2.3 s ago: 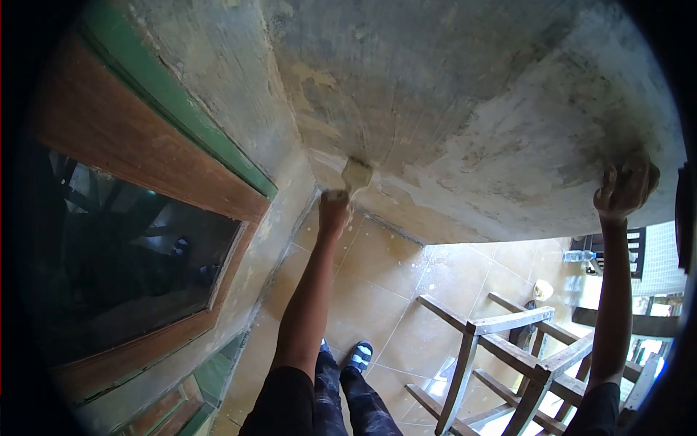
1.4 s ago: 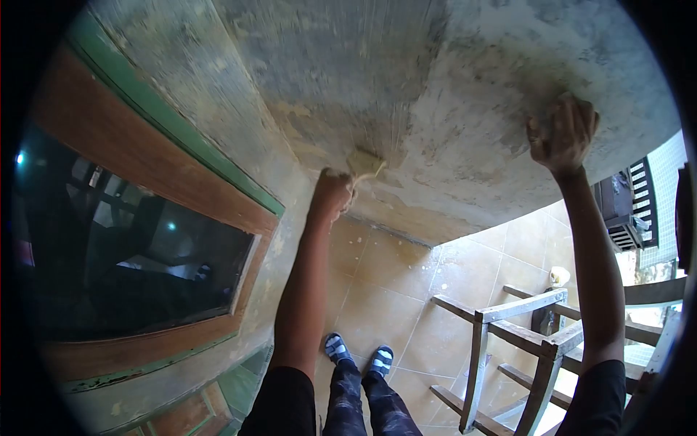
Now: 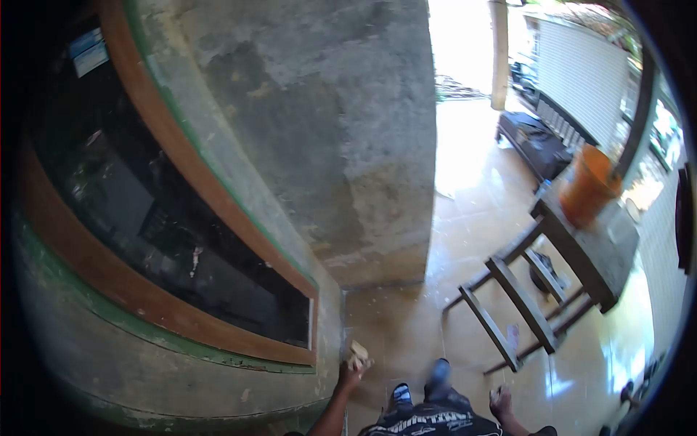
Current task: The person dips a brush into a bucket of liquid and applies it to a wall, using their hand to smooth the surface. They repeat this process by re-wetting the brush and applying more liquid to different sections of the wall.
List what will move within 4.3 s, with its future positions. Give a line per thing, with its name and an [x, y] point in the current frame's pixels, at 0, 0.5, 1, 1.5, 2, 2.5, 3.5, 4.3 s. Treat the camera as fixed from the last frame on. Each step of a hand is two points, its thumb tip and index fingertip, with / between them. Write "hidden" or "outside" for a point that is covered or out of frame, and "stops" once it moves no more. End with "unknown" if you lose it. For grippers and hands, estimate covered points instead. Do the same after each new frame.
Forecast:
wide wooden paintbrush with red-tipped handle: [357, 355] [449, 292] [599, 132] [595, 149] [591, 149] [578, 141] [593, 149] [585, 163]
left hand: [364, 364]/[357, 361] [428, 285]/[430, 288] [595, 111]/[591, 120] [601, 159]/[594, 147] [597, 157]/[588, 147] [573, 123]/[568, 131] [589, 148]/[585, 149] [578, 169]/[578, 172]
right hand: [492, 393]/[497, 392] [543, 370]/[547, 374] [620, 310]/[620, 301] [624, 272]/[622, 258] [623, 268]/[620, 255] [628, 274]/[622, 268] [626, 286]/[620, 279] [624, 283]/[616, 278]

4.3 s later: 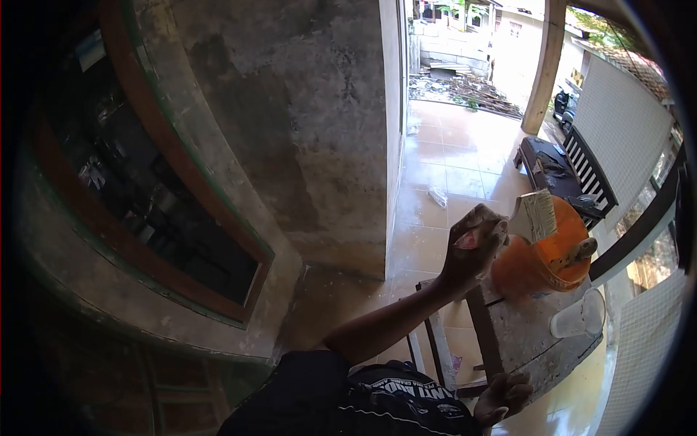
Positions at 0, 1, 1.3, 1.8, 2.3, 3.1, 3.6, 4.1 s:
wide wooden paintbrush with red-tipped handle: [518, 223] [290, 177] [268, 171] [292, 147] [292, 132] [302, 159] [271, 107] [295, 162]
left hand: [502, 227]/[500, 232] [276, 198]/[281, 195] [253, 179]/[258, 177] [292, 151]/[296, 153] [293, 140]/[290, 140] [306, 169]/[302, 168] [268, 118]/[267, 116] [296, 160]/[292, 160]
right hand: [502, 410]/[508, 391] [447, 310]/[454, 302] [368, 169]/[383, 175] [364, 44]/[371, 52] stops

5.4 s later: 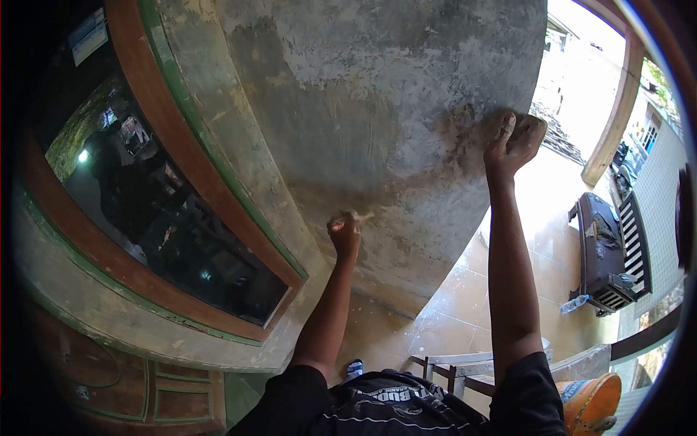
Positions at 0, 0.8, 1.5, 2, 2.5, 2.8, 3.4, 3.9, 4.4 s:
wide wooden paintbrush with red-tipped handle: [352, 219] [378, 235] [388, 225] [356, 125] [340, 175] [339, 142] [327, 106] [332, 89] [342, 217]
left hand: [353, 208]/[347, 209] [382, 242]/[377, 239] [389, 236]/[387, 233] [348, 148]/[351, 141] [332, 176]/[330, 176] [329, 160]/[333, 155] [318, 125]/[322, 123] [343, 106]/[337, 97] [348, 218]/[339, 214]
right hand: [510, 113]/[519, 125] [510, 114]/[514, 129] [508, 115]/[516, 126] [507, 112]/[516, 125] [507, 113]/[513, 128] [507, 112]/[513, 128] [506, 111]/[515, 124] [503, 109]/[512, 118] [498, 106]/[510, 119]

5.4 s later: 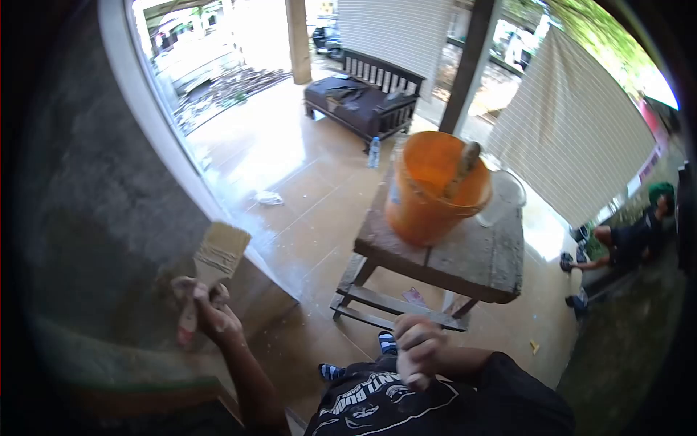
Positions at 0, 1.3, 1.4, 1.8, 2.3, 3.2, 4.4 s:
wide wooden paintbrush with red-tipped handle: [210, 274] [426, 134] [397, 147] [366, 193] [284, 310] [204, 263] [214, 261]
left hand: [198, 291]/[201, 286] [416, 104]/[408, 116] [377, 113]/[374, 127] [333, 221]/[343, 212] [313, 372]/[295, 352] [232, 367]/[221, 355] [205, 352]/[206, 343]
right hand: [400, 385]/[398, 358] [524, 282]/[512, 277] [521, 285]/[510, 280] [495, 304]/[496, 276] [309, 324]/[299, 323] [209, 261]/[210, 262] [212, 255]/[220, 250]

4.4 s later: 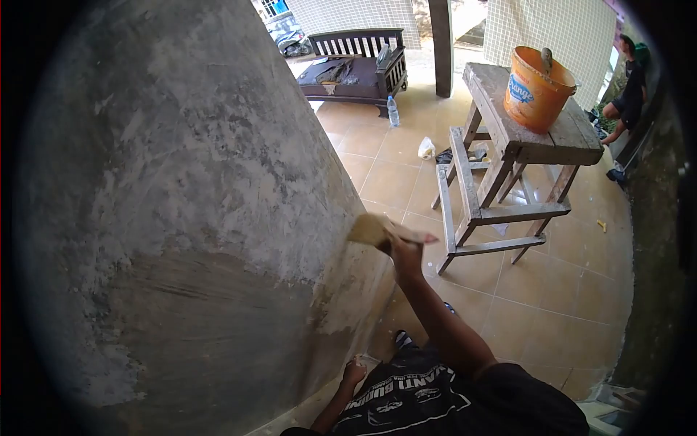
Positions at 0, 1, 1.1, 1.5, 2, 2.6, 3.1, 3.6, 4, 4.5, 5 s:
wide wooden paintbrush with red-tipped handle: [389, 233] [375, 200] [393, 219] [364, 167] [365, 173] [371, 163] [378, 140] [369, 156] [393, 210] [382, 187] [387, 199]
left hand: [364, 364]/[359, 355] [255, 357]/[260, 341] [224, 342]/[227, 330] [99, 234]/[102, 235] [319, 271]/[322, 226] [335, 273]/[308, 228] [360, 318]/[363, 297] [314, 299]/[319, 279] [292, 318]/[292, 299] outside/[115, 411] [133, 377]/[93, 353]
right hand: [387, 226]/[388, 218] [385, 198]/[384, 190] [394, 213]/[394, 206] [377, 170]/[370, 159] [377, 175]/[370, 166] [382, 164]/[379, 150] [389, 139]/[381, 126] [378, 157]/[374, 142] [392, 205]/[390, 194] [388, 183]/[387, 170] [391, 192]/[387, 179]

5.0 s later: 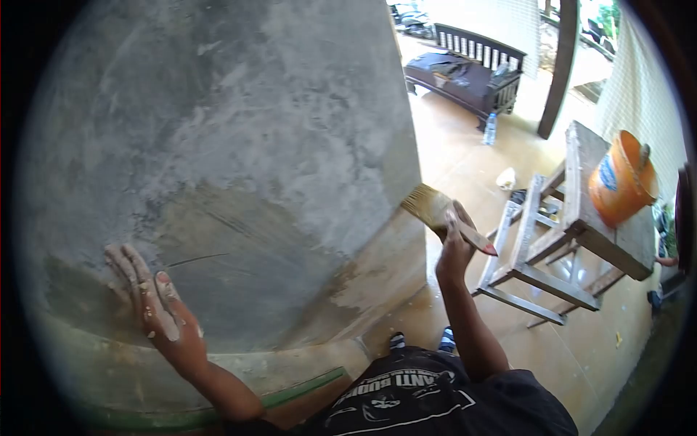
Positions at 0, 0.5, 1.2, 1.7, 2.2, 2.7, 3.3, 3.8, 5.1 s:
wide wooden paintbrush with red-tipped handle: [445, 219] [244, 261] [277, 309] [435, 215] [451, 129] [457, 115] [453, 146] [446, 235] [436, 244]
left hand: [155, 278]/[127, 247] [138, 359]/[118, 334] [154, 369]/[156, 379] [130, 315]/[129, 304] [131, 252]/[111, 231] [148, 238]/[109, 191] [147, 242]/[103, 195] [150, 246]/[116, 210] [153, 242]/[113, 202]
right hand: [451, 215]/[454, 200] [252, 275]/[264, 235] [278, 318]/[285, 318] [446, 221]/[454, 203] [465, 135]/[464, 122] [468, 118]/[453, 113] [458, 143]/[445, 142] [445, 225]/[439, 224] [438, 242]/[436, 238]

